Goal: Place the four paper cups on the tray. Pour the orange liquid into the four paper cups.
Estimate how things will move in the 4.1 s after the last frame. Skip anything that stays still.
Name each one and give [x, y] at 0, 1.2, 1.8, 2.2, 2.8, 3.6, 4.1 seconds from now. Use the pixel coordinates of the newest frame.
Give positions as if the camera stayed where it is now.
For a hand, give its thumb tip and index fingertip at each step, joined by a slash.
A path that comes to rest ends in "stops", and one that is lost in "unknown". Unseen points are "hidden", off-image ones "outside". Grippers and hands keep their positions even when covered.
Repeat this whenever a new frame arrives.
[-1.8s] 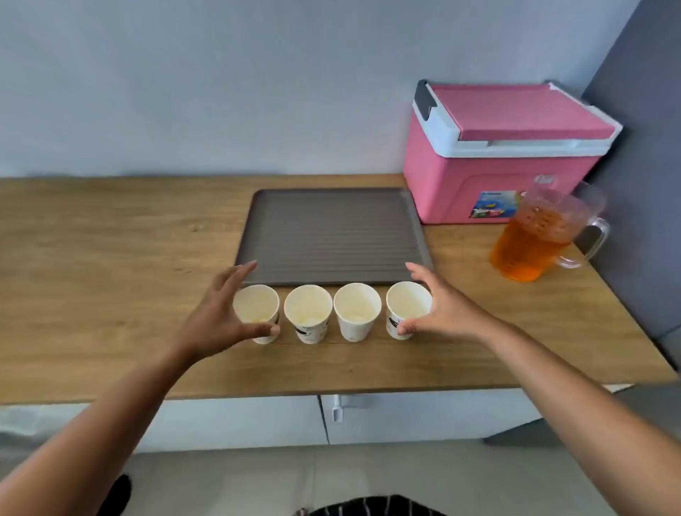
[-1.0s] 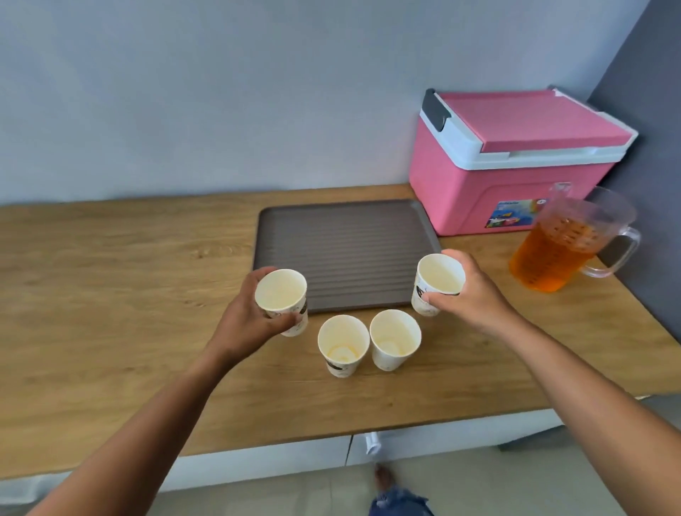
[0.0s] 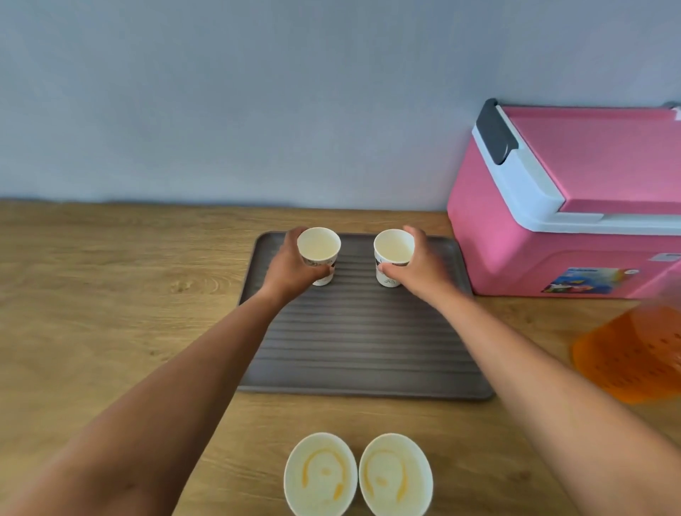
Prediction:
white paper cup with black print: [320, 476] [322, 473] [304, 345] [315, 321] [313, 326] stops
white paper cup: [396, 476] [392, 478] [415, 351] [404, 326] stops
left hand: [331, 269]/[309, 232] outside/[310, 418] [323, 379]/[299, 326] [330, 345]/[305, 303] [315, 355]/[283, 296] [493, 403]/[509, 407] [664, 311]/[617, 295]
right hand: [379, 268]/[405, 230] outside/[398, 415] [397, 373]/[427, 314] [392, 347]/[414, 298] [403, 368]/[448, 305] [639, 427]/[617, 415] outside

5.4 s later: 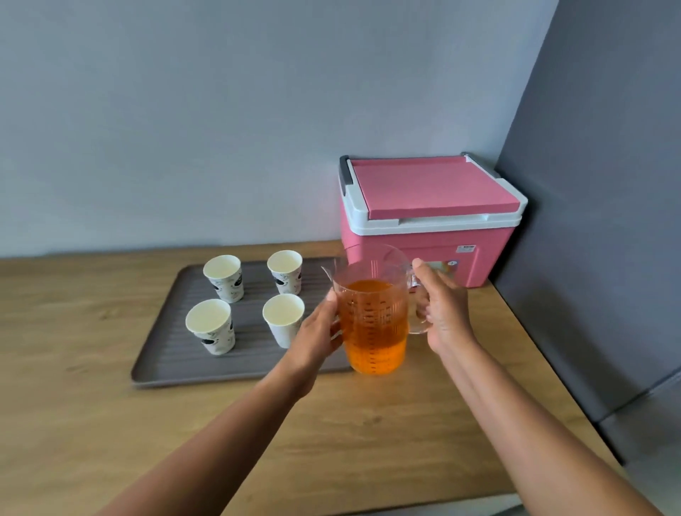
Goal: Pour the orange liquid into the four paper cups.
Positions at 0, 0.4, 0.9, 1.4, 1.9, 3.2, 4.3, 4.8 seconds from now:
white paper cup: [284, 319] [284, 319] [284, 319] [284, 319] [286, 317] [283, 305] [286, 310] [285, 312]
clear plastic measuring pitcher: [373, 314] [341, 320] [355, 328] [354, 327] [349, 321] [350, 306] stops
left hand: [336, 290]/[354, 292] [297, 298]/[322, 298] [311, 300]/[335, 300] [275, 312]/[255, 285] [305, 329]/[269, 295] [298, 319]/[271, 285] [300, 324]/[276, 289] [299, 324]/[276, 290]
right hand: [416, 263]/[414, 276] [379, 262]/[373, 279] [392, 282]/[383, 269] [381, 276]/[382, 265] [370, 270]/[372, 258] [351, 252]/[342, 247] [335, 251]/[328, 253] [335, 252]/[328, 250]

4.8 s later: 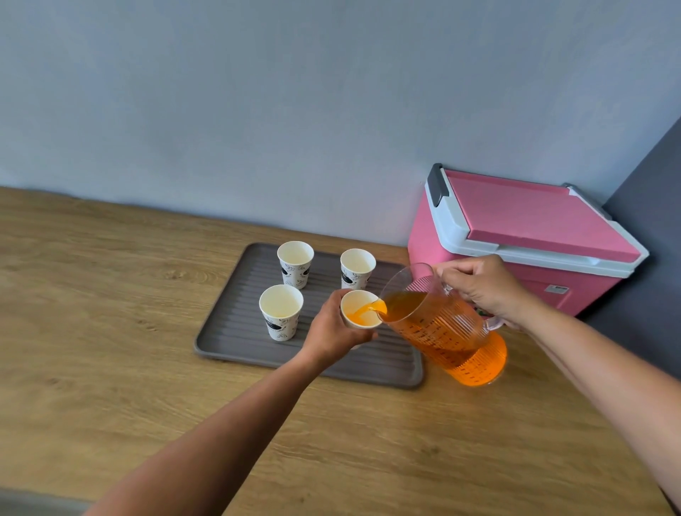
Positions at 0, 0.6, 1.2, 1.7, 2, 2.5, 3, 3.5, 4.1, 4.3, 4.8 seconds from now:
left hand: [378, 333]/[358, 292] [377, 338]/[356, 296] [380, 337]/[358, 294] [382, 337]/[361, 296] [382, 339]/[361, 298] [382, 340]/[360, 300] [384, 339]/[361, 299] [383, 337]/[361, 297] [377, 335]/[355, 298] [375, 335]/[352, 299] [361, 330]/[341, 294]
right hand: [438, 269]/[429, 265] [437, 273]/[428, 271] [441, 272]/[431, 269] [441, 271]/[433, 267] [440, 273]/[432, 269] [438, 274]/[430, 272] [440, 275]/[433, 271] [440, 272]/[431, 269] [457, 275]/[446, 267] [463, 271]/[452, 266] [463, 265]/[455, 266]

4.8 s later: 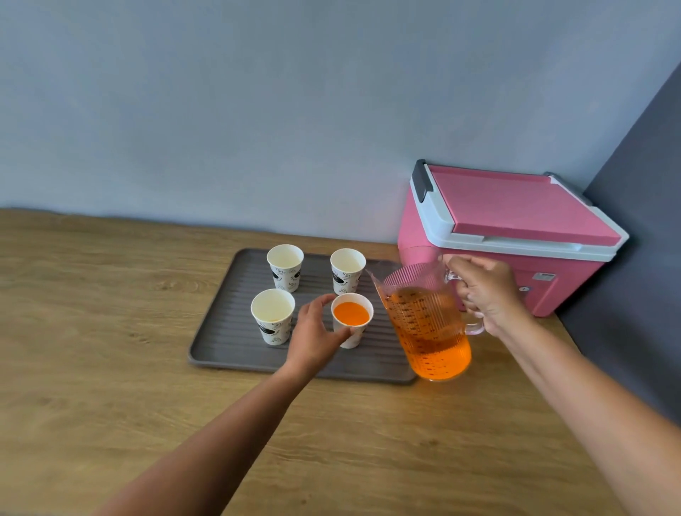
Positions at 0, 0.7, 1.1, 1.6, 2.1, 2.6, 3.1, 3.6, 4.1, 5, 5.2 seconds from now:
white paper cup with black print: [273, 316] [273, 314] [283, 306] [316, 312] [311, 317] [304, 318] stops
clear plastic measuring pitcher: [425, 320] [413, 316] [405, 320] [403, 323] [396, 319] [393, 317] stops
left hand: [353, 329]/[331, 294] [300, 329]/[251, 292] [303, 316]/[273, 288] [335, 330]/[311, 285] [329, 336]/[306, 290] [324, 337]/[302, 290] [325, 338]/[303, 292] stops
right hand: [449, 258]/[441, 260] [431, 247]/[424, 253] [420, 250]/[416, 261] [405, 247]/[404, 257] [384, 246]/[386, 261] [374, 247]/[376, 254] [373, 250]/[375, 256] [369, 250]/[373, 258] [362, 249]/[366, 260] stops

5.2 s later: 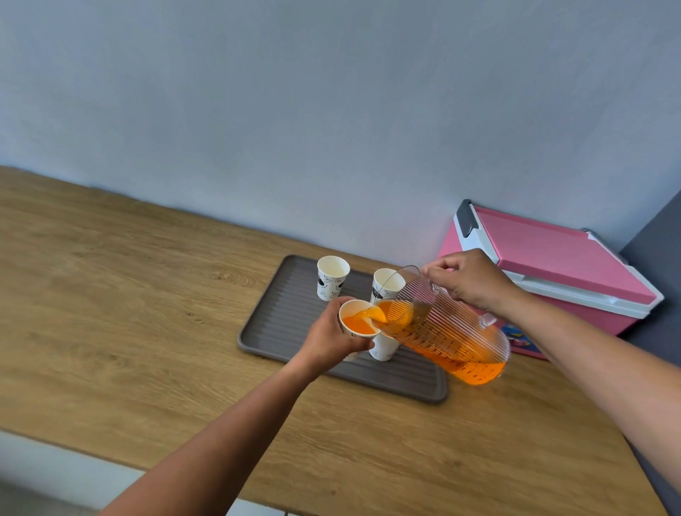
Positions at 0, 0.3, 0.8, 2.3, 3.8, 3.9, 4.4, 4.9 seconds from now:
white paper cup with black print: [359, 325] [359, 326] [363, 328] [358, 320] [338, 312] stops
white paper cup with black print: [387, 284] [387, 284] [387, 284] [387, 284] [387, 284] [387, 284] [390, 287] [401, 268]
clear plastic measuring pitcher: [443, 328] [443, 329] [448, 330] [442, 335] [448, 323] [451, 321] [470, 319] [471, 314]
left hand: [373, 344]/[358, 302] [374, 344]/[358, 303] [378, 344]/[361, 303] [371, 336]/[354, 298] [356, 269]/[352, 255] [380, 275]/[371, 257] [405, 302]/[381, 260] [407, 283]/[392, 249]
right hand: [422, 266]/[421, 276] [423, 268]/[422, 275] [428, 268]/[428, 277] [451, 268]/[446, 275] [472, 263]/[466, 268] [476, 263]/[469, 267] [493, 268]/[485, 272] [490, 261]/[485, 267]

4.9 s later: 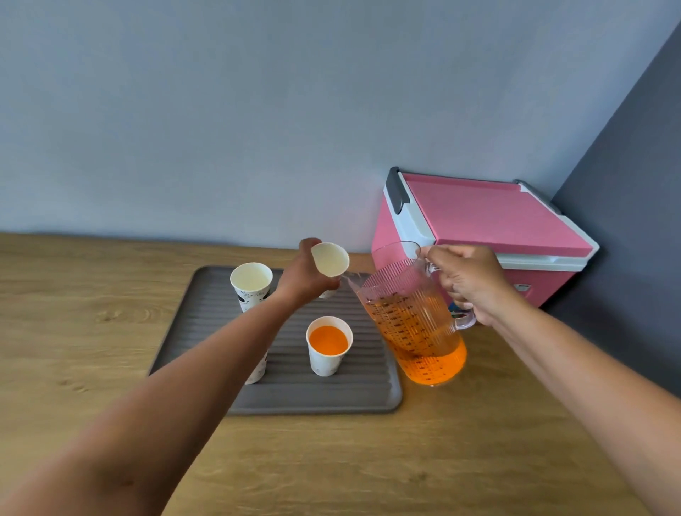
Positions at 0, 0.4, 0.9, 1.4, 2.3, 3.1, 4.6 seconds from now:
white paper cup with black print: [329, 267] [326, 265] [325, 281] [327, 286] [326, 291] [327, 295] [329, 298]
clear plastic measuring pitcher: [412, 317] [414, 295] [415, 296] [420, 295] [420, 294] [424, 296] [433, 299]
left hand: [339, 282]/[317, 243] [341, 284]/[319, 237] [339, 304]/[319, 251] [343, 307]/[322, 259] [343, 310]/[321, 263] [345, 313]/[324, 268] [352, 314]/[325, 268]
right hand: [424, 249]/[419, 256] [419, 221]/[417, 225] [401, 224]/[399, 230] [394, 224]/[395, 235] [387, 222]/[394, 236] [387, 221]/[388, 231] [392, 221]/[395, 233]

